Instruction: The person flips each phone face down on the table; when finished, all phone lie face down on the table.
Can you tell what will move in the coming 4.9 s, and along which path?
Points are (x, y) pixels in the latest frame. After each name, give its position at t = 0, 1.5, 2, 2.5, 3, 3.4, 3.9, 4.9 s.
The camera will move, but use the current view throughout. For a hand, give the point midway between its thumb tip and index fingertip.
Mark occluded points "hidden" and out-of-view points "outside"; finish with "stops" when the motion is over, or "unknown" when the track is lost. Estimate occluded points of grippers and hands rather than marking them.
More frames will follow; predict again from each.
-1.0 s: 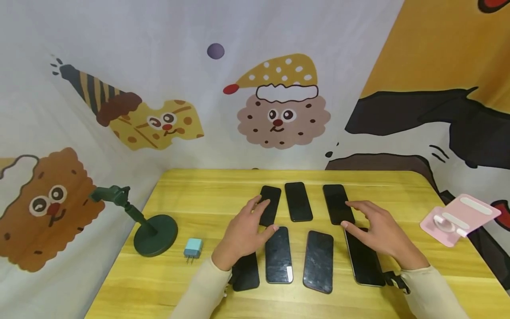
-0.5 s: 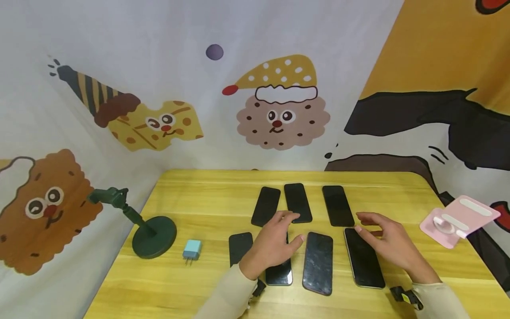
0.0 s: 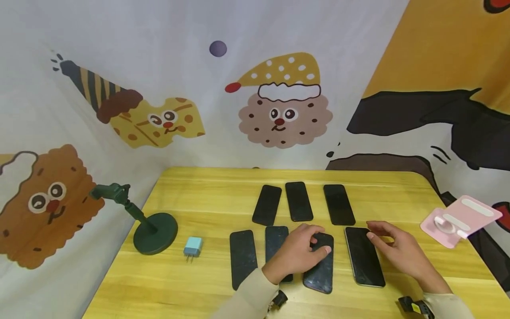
white phone: (365, 256) (363, 255) (366, 254) (367, 255) (373, 255) (374, 250) (377, 255) (371, 256)
left hand: (329, 240) (355, 245) (353, 243) (367, 244) (367, 246) (366, 245) (367, 251) (372, 261)
right hand: (369, 229) (376, 240) (374, 242) (364, 242) (372, 242) (382, 239) (386, 244) (379, 248)

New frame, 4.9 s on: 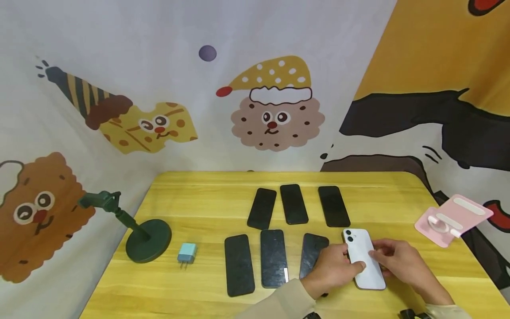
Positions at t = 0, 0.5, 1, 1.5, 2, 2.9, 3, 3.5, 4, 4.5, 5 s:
white phone: (364, 259) (363, 257) (351, 248) stops
pink phone: (313, 257) (313, 257) (313, 257) (313, 265) (316, 264) (318, 260) (318, 261) (328, 265) (329, 259) stops
left hand: (367, 263) (355, 250) (327, 241) (310, 247) (312, 244) (313, 246) (315, 245) (323, 251) (318, 244) stops
right hand: (374, 249) (372, 247) (351, 236) (331, 249) (327, 248) (322, 249) (322, 247) (326, 245) (336, 241) (338, 248) (337, 251)

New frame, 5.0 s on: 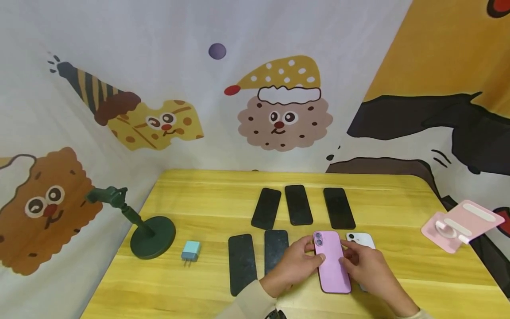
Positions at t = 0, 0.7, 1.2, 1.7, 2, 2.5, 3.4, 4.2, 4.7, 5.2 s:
teal phone: (277, 251) (277, 251) (277, 251) (277, 251) (275, 261) (278, 260) (285, 259) (290, 255) (289, 259) (291, 261)
left hand: (324, 247) (318, 247) (294, 241) (275, 238) (273, 239) (268, 237) (282, 240) (279, 241) (279, 243) (282, 245)
right hand: (342, 254) (335, 250) (314, 240) (295, 240) (290, 244) (288, 248) (284, 246) (296, 242) (300, 245) (302, 248)

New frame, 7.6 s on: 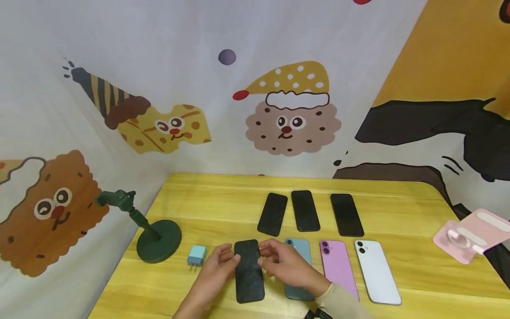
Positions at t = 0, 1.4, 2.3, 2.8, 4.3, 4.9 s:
black phone: (249, 270) (262, 268) (260, 261) (256, 264) (256, 270) (256, 269)
left hand: (235, 249) (252, 260) (249, 246) (246, 247) (248, 251) (256, 240)
right hand: (259, 254) (262, 251) (268, 244) (267, 248) (264, 259) (270, 245)

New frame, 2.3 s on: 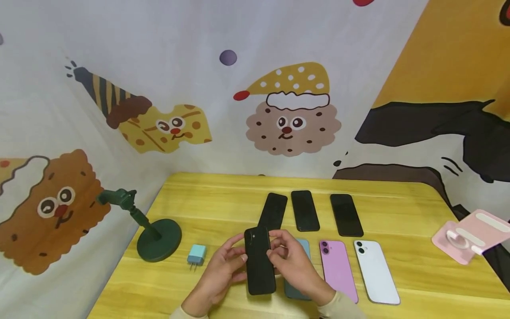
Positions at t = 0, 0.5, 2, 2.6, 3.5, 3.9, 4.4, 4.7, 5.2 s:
left hand: (249, 245) (246, 246) (248, 250) (256, 239) (264, 212) (266, 208) (262, 207) (261, 210) (264, 206)
right hand: (267, 244) (267, 248) (264, 258) (270, 245) (282, 213) (284, 210) (283, 210) (280, 211) (274, 210)

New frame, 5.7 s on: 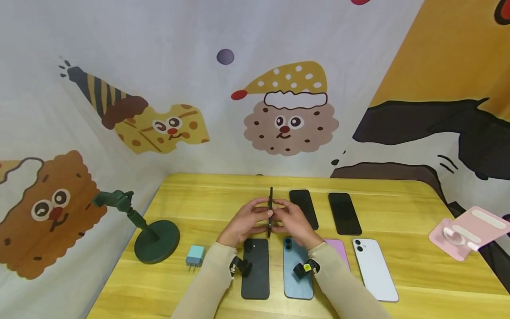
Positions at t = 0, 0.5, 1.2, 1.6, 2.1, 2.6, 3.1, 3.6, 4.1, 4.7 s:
right hand: (274, 205) (279, 205) (283, 203) (284, 204) (285, 206) (282, 208) (283, 211) (283, 212) (290, 206) (305, 199)

